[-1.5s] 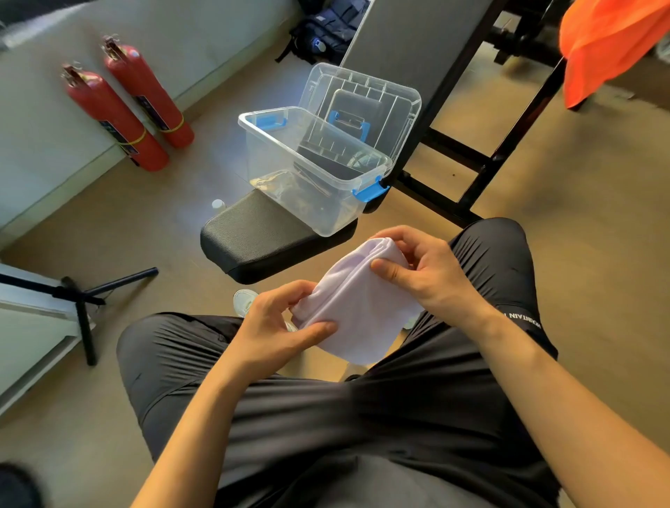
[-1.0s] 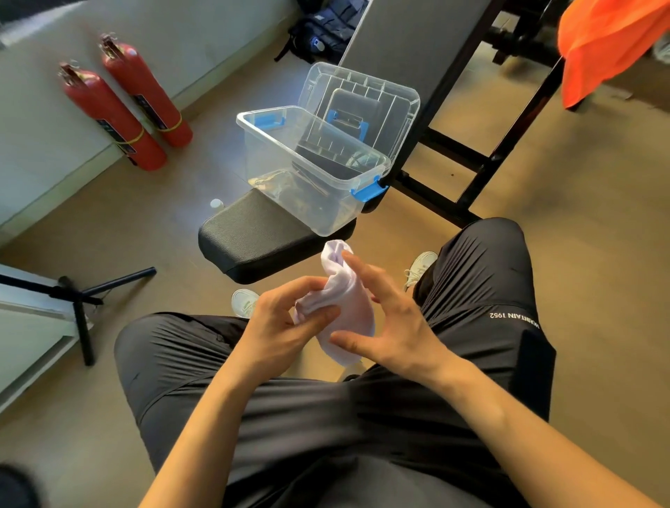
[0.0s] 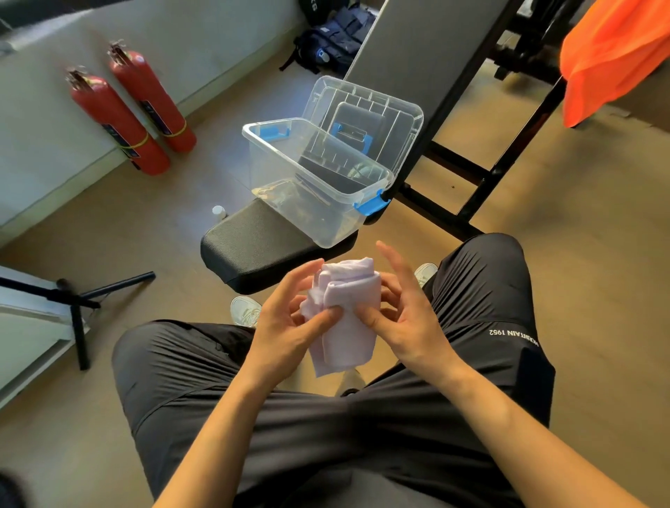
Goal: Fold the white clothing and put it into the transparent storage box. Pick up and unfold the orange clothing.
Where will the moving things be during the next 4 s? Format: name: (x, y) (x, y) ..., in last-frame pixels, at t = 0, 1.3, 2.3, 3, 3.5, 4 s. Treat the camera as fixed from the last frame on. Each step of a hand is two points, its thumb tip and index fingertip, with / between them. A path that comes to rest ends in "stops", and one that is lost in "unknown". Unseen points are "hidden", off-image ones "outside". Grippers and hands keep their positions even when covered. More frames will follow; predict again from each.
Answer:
white clothing: (343, 314) (355, 135) (293, 173) (293, 176) (291, 187) (291, 187)
transparent storage box with blue latches: (315, 181) (313, 174) (313, 164) (318, 165) (311, 180) (319, 175)
left hand: (339, 309)/(325, 264) (280, 145)/(249, 117) (274, 179)/(238, 156) (280, 171)/(246, 145) (286, 151)/(255, 130) (397, 145)/(391, 128)
right hand: (356, 305)/(373, 247) (345, 131)/(362, 86) (277, 184)/(292, 140) (285, 184)/(280, 159) (350, 174)/(344, 163) (475, 122)/(477, 121)

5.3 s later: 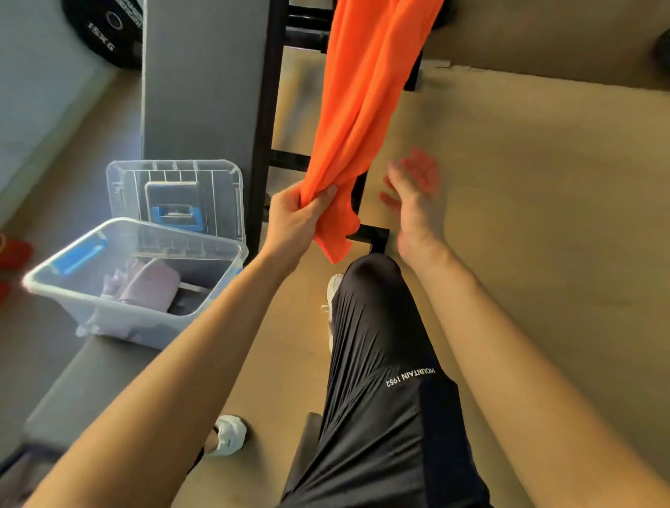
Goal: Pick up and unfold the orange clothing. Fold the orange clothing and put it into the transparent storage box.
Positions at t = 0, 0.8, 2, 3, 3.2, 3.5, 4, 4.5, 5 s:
orange tank top: (361, 110) (234, 435) outside (273, 428) (285, 427) (247, 440) (220, 467) (164, 463) (168, 466)
left hand: (332, 189)/(333, 199) (178, 384)/(179, 385) (144, 449)/(147, 432) (272, 373)/(284, 390) (255, 405)/(263, 423) (154, 441)/(165, 443) (129, 474)/(122, 467) (11, 463)/(11, 487) (60, 438)/(52, 475)
right hand: (387, 161)/(404, 153) (286, 332)/(282, 301) (135, 467)/(118, 414) (268, 387)/(255, 373) (290, 346)/(285, 343) (290, 328)/(285, 325) (272, 322)/(276, 325) (262, 288)/(261, 293) (239, 317)/(247, 324)

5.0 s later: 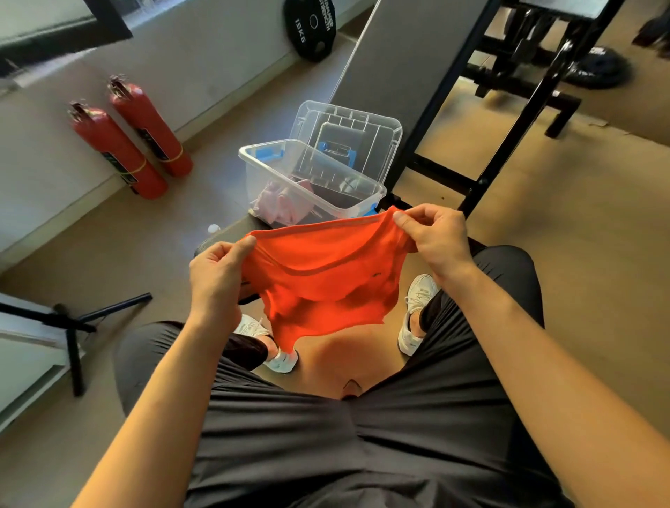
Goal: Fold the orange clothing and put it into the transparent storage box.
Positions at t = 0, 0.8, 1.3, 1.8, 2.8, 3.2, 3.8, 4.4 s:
orange tank top: (325, 278) (352, 317) (353, 317) (356, 304) (345, 282) (349, 293) (370, 275) (397, 253)
left hand: (255, 236)/(247, 254) (333, 272)/(353, 281) (321, 311)/(321, 296) (335, 300)/(333, 304) (320, 248)/(319, 251) (351, 238)/(356, 239) (368, 310)/(362, 287) (355, 320)/(356, 312)
right hand: (394, 212)/(396, 221) (346, 288)/(347, 271) (365, 277)/(363, 272) (376, 262)/(371, 255) (368, 249)/(356, 221) (342, 259)/(345, 225) (389, 218)/(383, 197) (460, 152)/(464, 139)

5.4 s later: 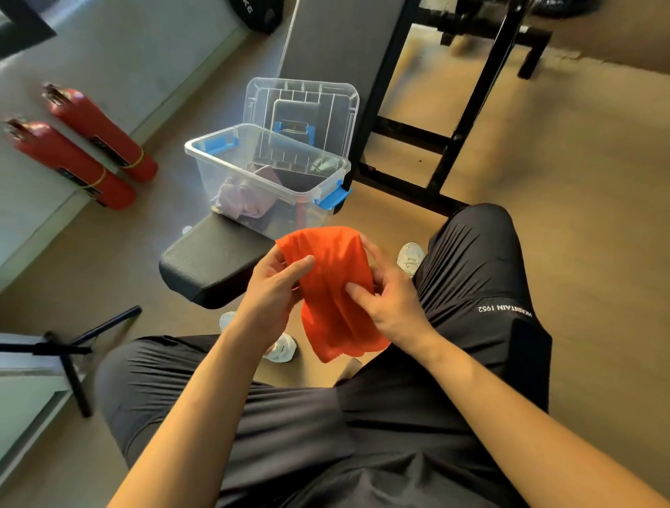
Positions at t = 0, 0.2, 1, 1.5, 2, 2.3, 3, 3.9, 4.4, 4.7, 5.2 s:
orange tank top: (333, 291) (340, 288) (317, 278) (348, 258) (381, 234) (377, 257) (326, 287) (319, 297) (305, 292) stops
left hand: (315, 260)/(317, 244) (325, 275)/(321, 253) (296, 232)/(288, 221) (360, 281)/(344, 254) (343, 294)/(334, 284) (332, 306)/(339, 267) (330, 301)/(322, 262) (297, 308)/(306, 258) (295, 263)/(298, 270) (308, 277)/(307, 262) (322, 288)/(314, 262)
right hand: (342, 285)/(358, 235) (351, 260)/(347, 225) (314, 249)/(304, 231) (354, 201)/(351, 194) (421, 141)/(421, 140) (412, 168)/(417, 168) (351, 265)/(354, 255) (333, 265)/(334, 258) (330, 288)/(325, 241) (348, 269)/(340, 238) (303, 326)/(314, 236)

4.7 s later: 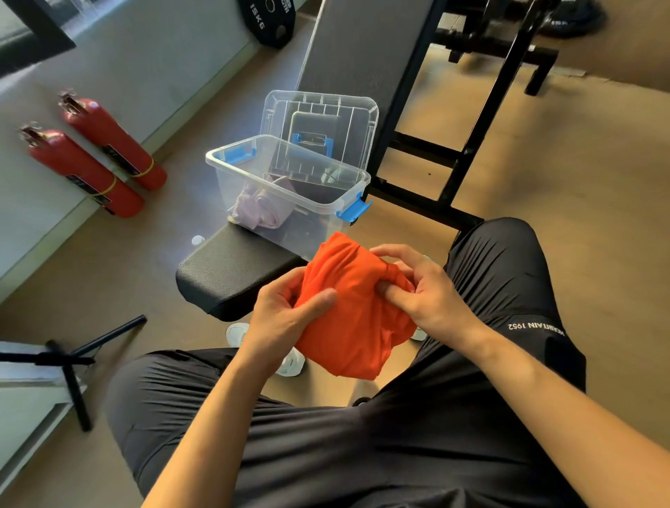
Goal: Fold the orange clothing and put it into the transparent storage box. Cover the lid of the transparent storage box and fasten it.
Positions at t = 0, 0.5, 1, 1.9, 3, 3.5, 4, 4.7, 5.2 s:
white clothing: (261, 204) (261, 204) (261, 204) (261, 204) (261, 204) (261, 204) (253, 192) (263, 192) (263, 192)
orange tank top: (351, 307) (348, 308) (354, 333) (342, 266) (297, 208) (303, 211) stops
transparent storage box with blue latches: (287, 195) (287, 195) (287, 195) (287, 195) (262, 178) (263, 181) (264, 181) (267, 183) (272, 183)
transparent lid with blue handle: (316, 140) (316, 140) (316, 140) (316, 140) (316, 140) (316, 140) (316, 140) (316, 140) (316, 127)
left hand: (338, 292)/(335, 276) (353, 303)/(343, 276) (355, 315)/(339, 260) (314, 225)/(321, 218) (258, 217)/(254, 213) (274, 234)/(261, 218) (276, 239)/(262, 228) (276, 238)/(260, 224) (282, 238)/(261, 221)
right hand: (376, 284)/(369, 252) (333, 343)/(344, 250) (338, 328)/(344, 276) (350, 276)/(321, 232) (290, 224)/(299, 194) (271, 227)/(255, 190) (255, 212)/(233, 193) (274, 123)/(271, 114) (328, 125)/(328, 90)

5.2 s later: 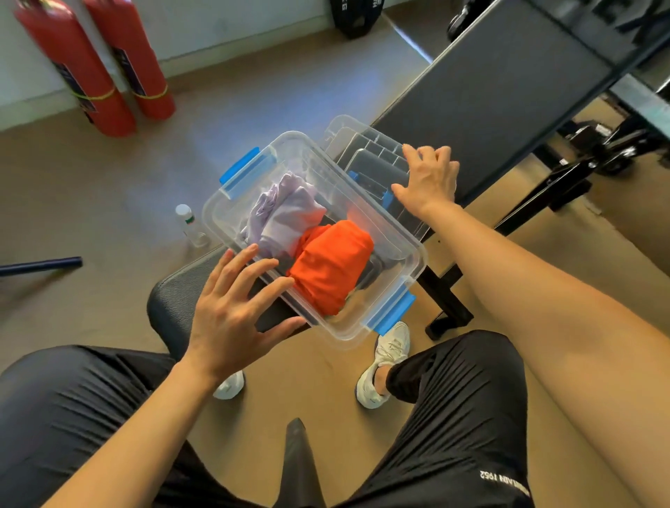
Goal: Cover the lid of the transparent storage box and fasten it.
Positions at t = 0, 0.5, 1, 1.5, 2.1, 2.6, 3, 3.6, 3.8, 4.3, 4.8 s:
transparent lid with blue handle: (377, 178) (381, 183) (386, 134) (345, 208) (333, 216) (336, 214) (332, 215) (334, 220) (334, 221) stops
left hand: (301, 311)/(283, 277) (301, 310)/(283, 276) (300, 309)/(287, 271) (290, 299)/(284, 257) (296, 310)/(293, 255) (252, 202)/(241, 182) (273, 179)/(256, 151) (258, 168)/(247, 166) (259, 170)/(249, 170) (302, 168)/(278, 147) (280, 155)/(283, 147)
right hand: (392, 185)/(408, 149) (390, 197)/(418, 168) (426, 139)/(435, 117) (331, 276)/(337, 239) (305, 274)/(309, 238) (305, 285)/(310, 231) (354, 253)/(377, 220) (415, 235)/(409, 245) (421, 239)/(410, 247) (420, 242)/(408, 251) (421, 248)/(410, 254)

